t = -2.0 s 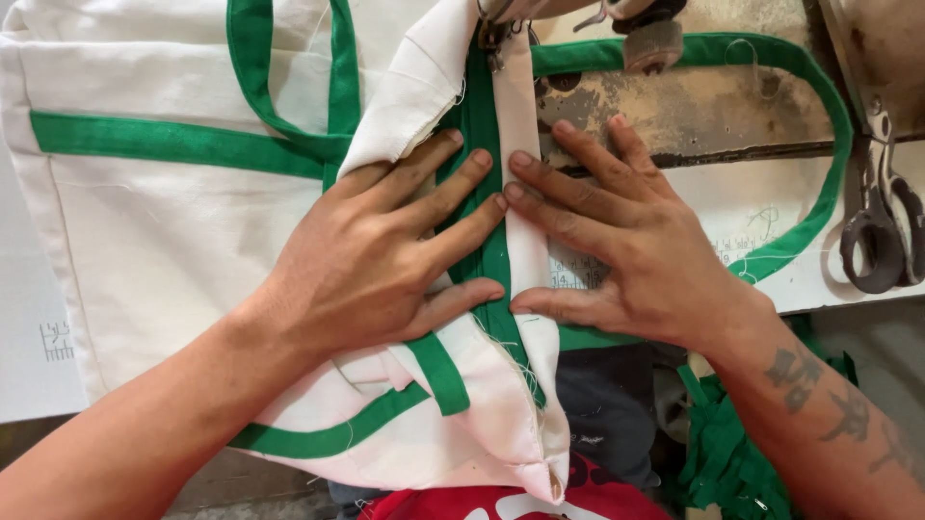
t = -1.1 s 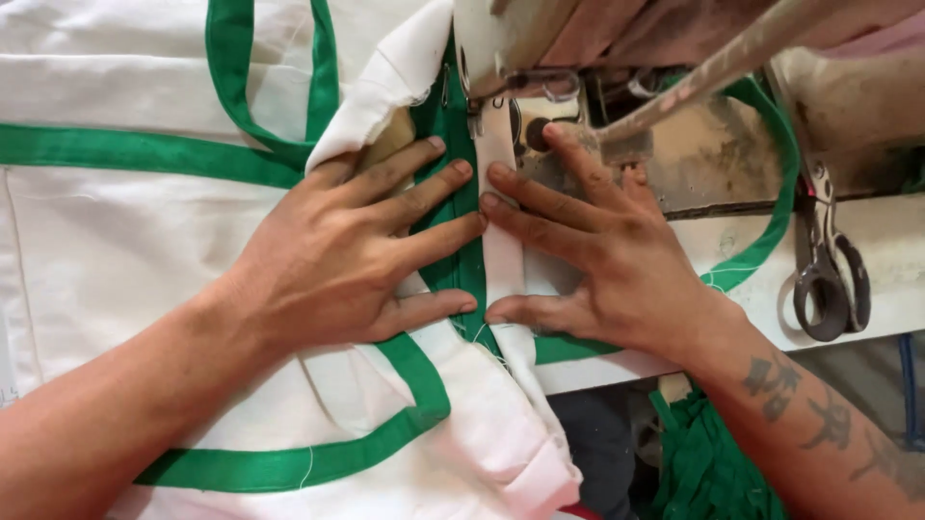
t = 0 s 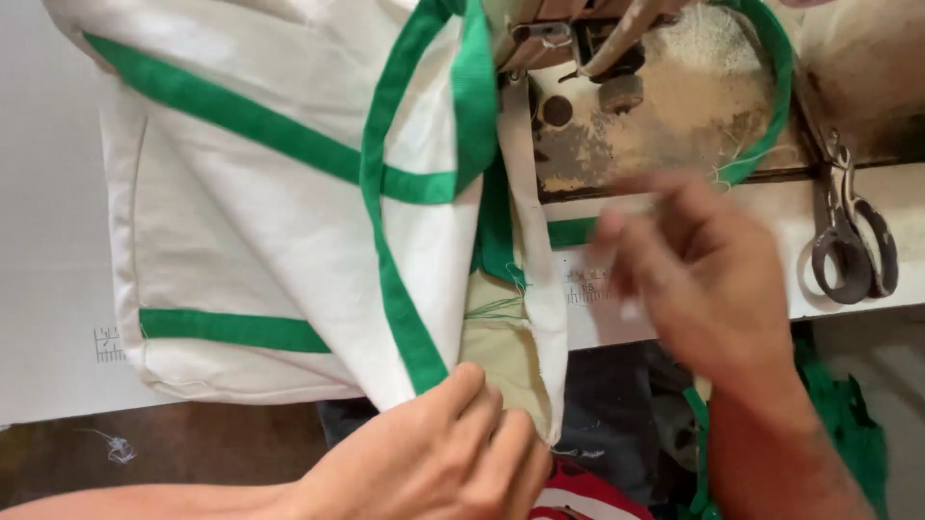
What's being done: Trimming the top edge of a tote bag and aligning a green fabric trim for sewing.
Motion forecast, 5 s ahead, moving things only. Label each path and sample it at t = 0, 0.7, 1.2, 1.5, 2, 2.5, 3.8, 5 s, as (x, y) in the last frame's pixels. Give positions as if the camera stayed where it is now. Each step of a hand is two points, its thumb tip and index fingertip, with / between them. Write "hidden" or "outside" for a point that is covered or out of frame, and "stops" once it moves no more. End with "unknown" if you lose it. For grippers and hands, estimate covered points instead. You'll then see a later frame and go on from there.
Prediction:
white tote bag with green straps: (332, 202) (329, 203) (327, 199) (326, 203) (327, 209) (324, 199) (316, 188) (287, 113)
left hand: (525, 429)/(502, 434) (509, 368)/(502, 266) (501, 368)/(508, 266) (505, 368)/(505, 271) (387, 185)/(398, 190) (496, 279)/(514, 218) (472, 274)/(508, 222) (453, 192)/(496, 133)
right hand: (595, 210)/(608, 179) (546, 293)/(572, 306) (547, 302)/(569, 311) (520, 322)/(534, 324) (533, 315)/(532, 324) (527, 314)/(539, 276) (522, 288)/(502, 196) (513, 200)/(498, 116)

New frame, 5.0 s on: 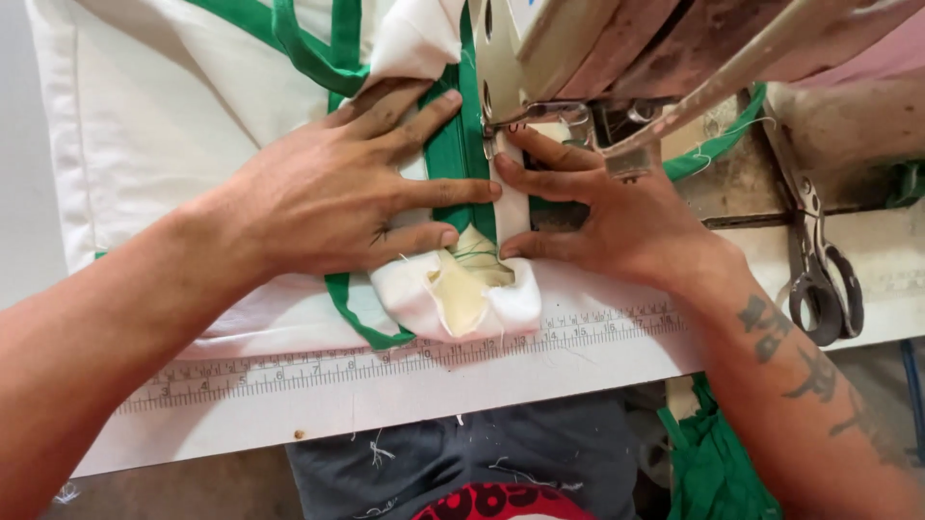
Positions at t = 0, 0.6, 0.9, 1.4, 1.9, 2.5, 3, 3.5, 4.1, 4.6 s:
white tote bag with green straps: (282, 159) (321, 217) (379, 243) (320, 209) (325, 197) (307, 201) (299, 211) (321, 244) (320, 209) (333, 193)
large metal scissors with dark handles: (807, 205) (807, 205) (807, 205) (752, 298) (709, 371) (552, 436) (548, 435) (782, 305) (753, 318) (638, 377)
left hand: (456, 245)/(498, 184) (530, 499)/(504, 498) (463, 303)/(545, 292) (388, 256)/(409, 218) (396, 236)/(382, 241) (395, 266)/(393, 272) (417, 286)/(389, 297) outside/(460, 378) (456, 254)/(432, 239) (429, 167)/(442, 180)
right hand: (512, 248)/(497, 163) (517, 245)/(499, 157) (608, 231)/(619, 192) unknown

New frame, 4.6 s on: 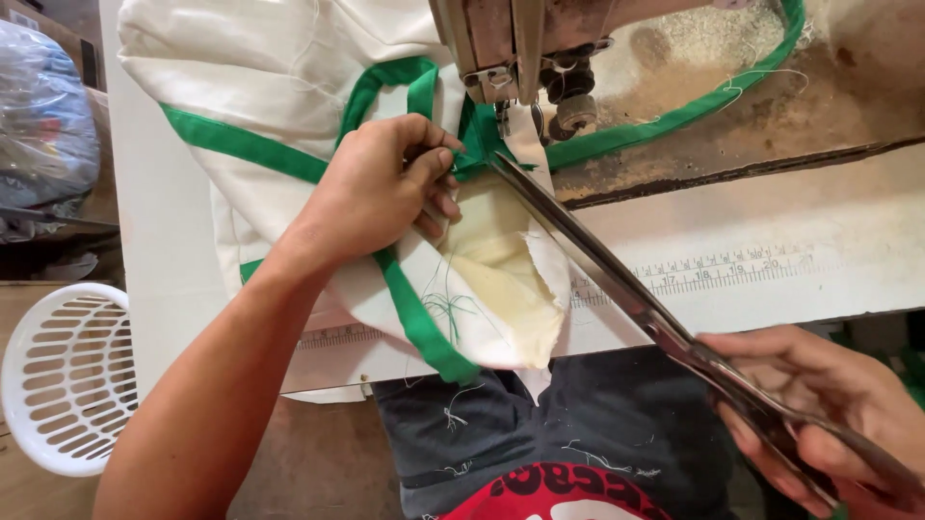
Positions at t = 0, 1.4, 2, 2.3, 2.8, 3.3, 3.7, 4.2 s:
white tote bag with green straps: (369, 181) (359, 211) stops
large metal scissors with dark handles: (662, 329) (824, 138) stops
left hand: (442, 151)/(456, 161) (548, 375)/(564, 351) (489, 319)/(437, 261) (501, 228)/(510, 192) (521, 256)/(512, 198) (509, 271)/(511, 217) (502, 286)/(528, 246) (514, 268)/(528, 216)
right hand: (782, 417)/(702, 337) (701, 222)/(692, 237) (516, 253)/(549, 276) (532, 244)/(570, 269) (548, 279)/(558, 269) (559, 284)/(571, 254) (547, 287)/(551, 246) (544, 310)/(545, 259)

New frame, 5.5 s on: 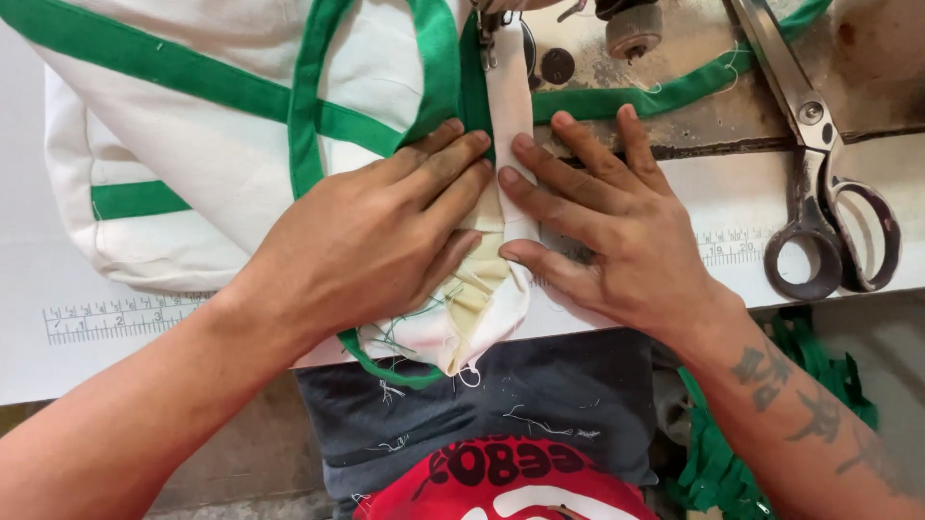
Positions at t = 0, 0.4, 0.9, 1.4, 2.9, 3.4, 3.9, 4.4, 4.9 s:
white tote bag with green straps: (282, 152) (279, 152) (275, 127) (267, 86) (242, 54) (216, 236) (265, 213) (264, 229) (262, 211)
left hand: (480, 232)/(486, 162) (477, 242)/(500, 171) (467, 223)/(498, 162) (467, 177)/(494, 106) (452, 159)/(495, 86) outside (458, 285)/(399, 227) (505, 291)/(500, 171) (499, 238)/(514, 142)
right hand: (504, 245)/(502, 172) (502, 257)/(502, 169) (499, 234)/(498, 144) (499, 186)/(494, 101) outside (526, 255)/(498, 249) (551, 268)/(582, 281) (545, 284)/(568, 263) (512, 302)/(541, 285)

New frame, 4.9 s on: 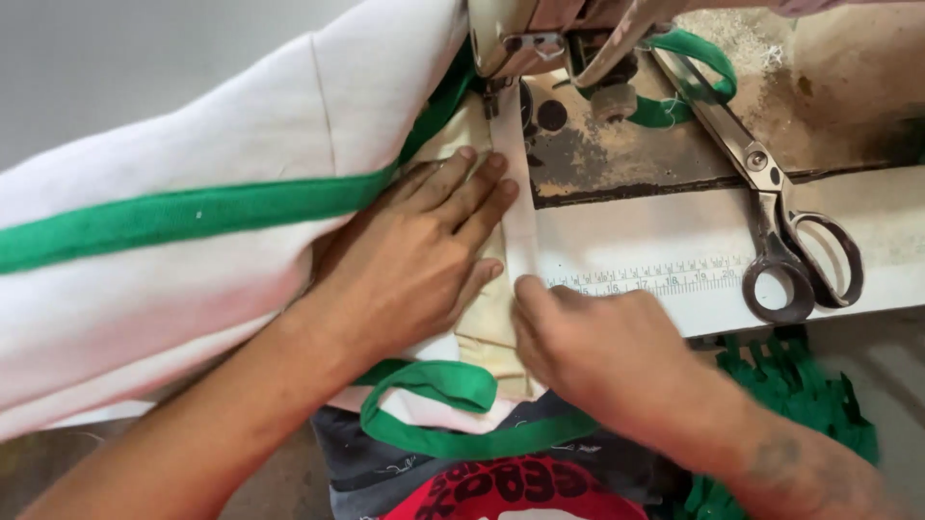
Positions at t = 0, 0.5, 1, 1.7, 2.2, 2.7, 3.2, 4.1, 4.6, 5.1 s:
white tote bag with green straps: (289, 246) (295, 233) (290, 219) (284, 188) (281, 255) (342, 312) (291, 270) (399, 315) (378, 314) (386, 311)
large metal scissors with dark handles: (757, 162) (757, 162) (757, 162) (757, 162) (757, 162) (757, 162) (789, 244) (840, 170) stops
left hand: (502, 268)/(514, 183) (504, 227)/(496, 147) (498, 223)/(500, 154) (487, 210)/(489, 131) (456, 478)/(440, 493) (539, 370)/(523, 300) (456, 278)/(419, 216) (269, 245)/(222, 176) (511, 257)/(460, 184) (516, 268)/(497, 168)
right hand: (515, 326)/(540, 310) (504, 236)/(514, 124) (501, 238)/(500, 137) (502, 205)/(500, 99) (623, 304)/(636, 294) (621, 282)/(635, 282) (807, 293)/(832, 247) (595, 343)/(625, 349) (561, 377)/(581, 322) (594, 361)/(619, 335)

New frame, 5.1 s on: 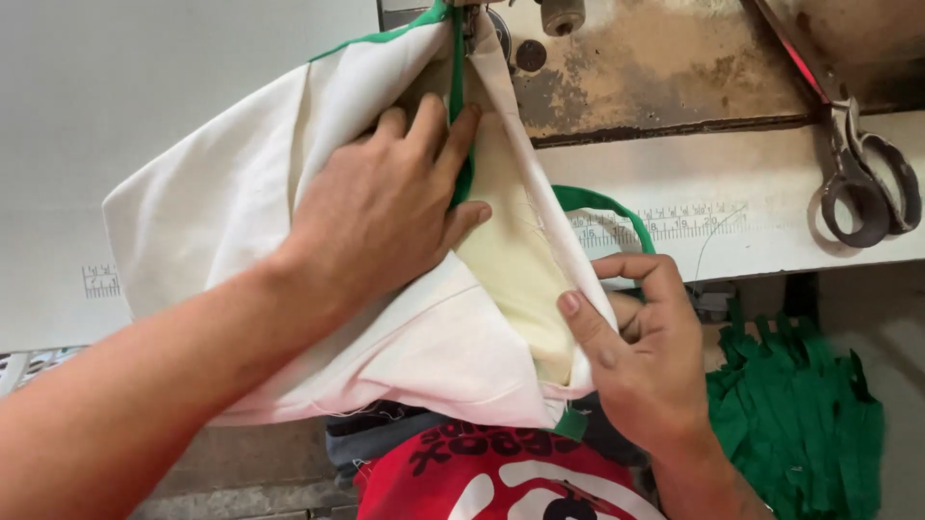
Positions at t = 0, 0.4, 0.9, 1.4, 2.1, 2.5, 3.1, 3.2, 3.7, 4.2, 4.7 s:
white tote bag with green straps: (361, 246) (330, 238) (301, 238) (333, 241) (349, 152) (302, 163) (296, 190) (307, 201) (314, 192) (319, 230) (299, 224)
left hand: (491, 207)/(470, 103) (458, 204)/(433, 172) (456, 242)/(447, 135) (400, 157)/(431, 144) (441, 45)/(439, 60) (496, 141)/(471, 152) (463, 197)/(437, 161) (452, 174)/(428, 176) (487, 98)/(496, 109) (473, 238)/(466, 163) (476, 248)/(483, 117)
right hand: (568, 300)/(595, 277) (516, 318)/(513, 298) (492, 340)/(514, 282) (686, 100)/(683, 50) (499, 166)/(474, 92) (500, 176)/(478, 100) (523, 269)/(559, 278) (534, 282)/(577, 270) (517, 279)/(541, 286) (547, 278)/(571, 291) (520, 292)/(515, 309)

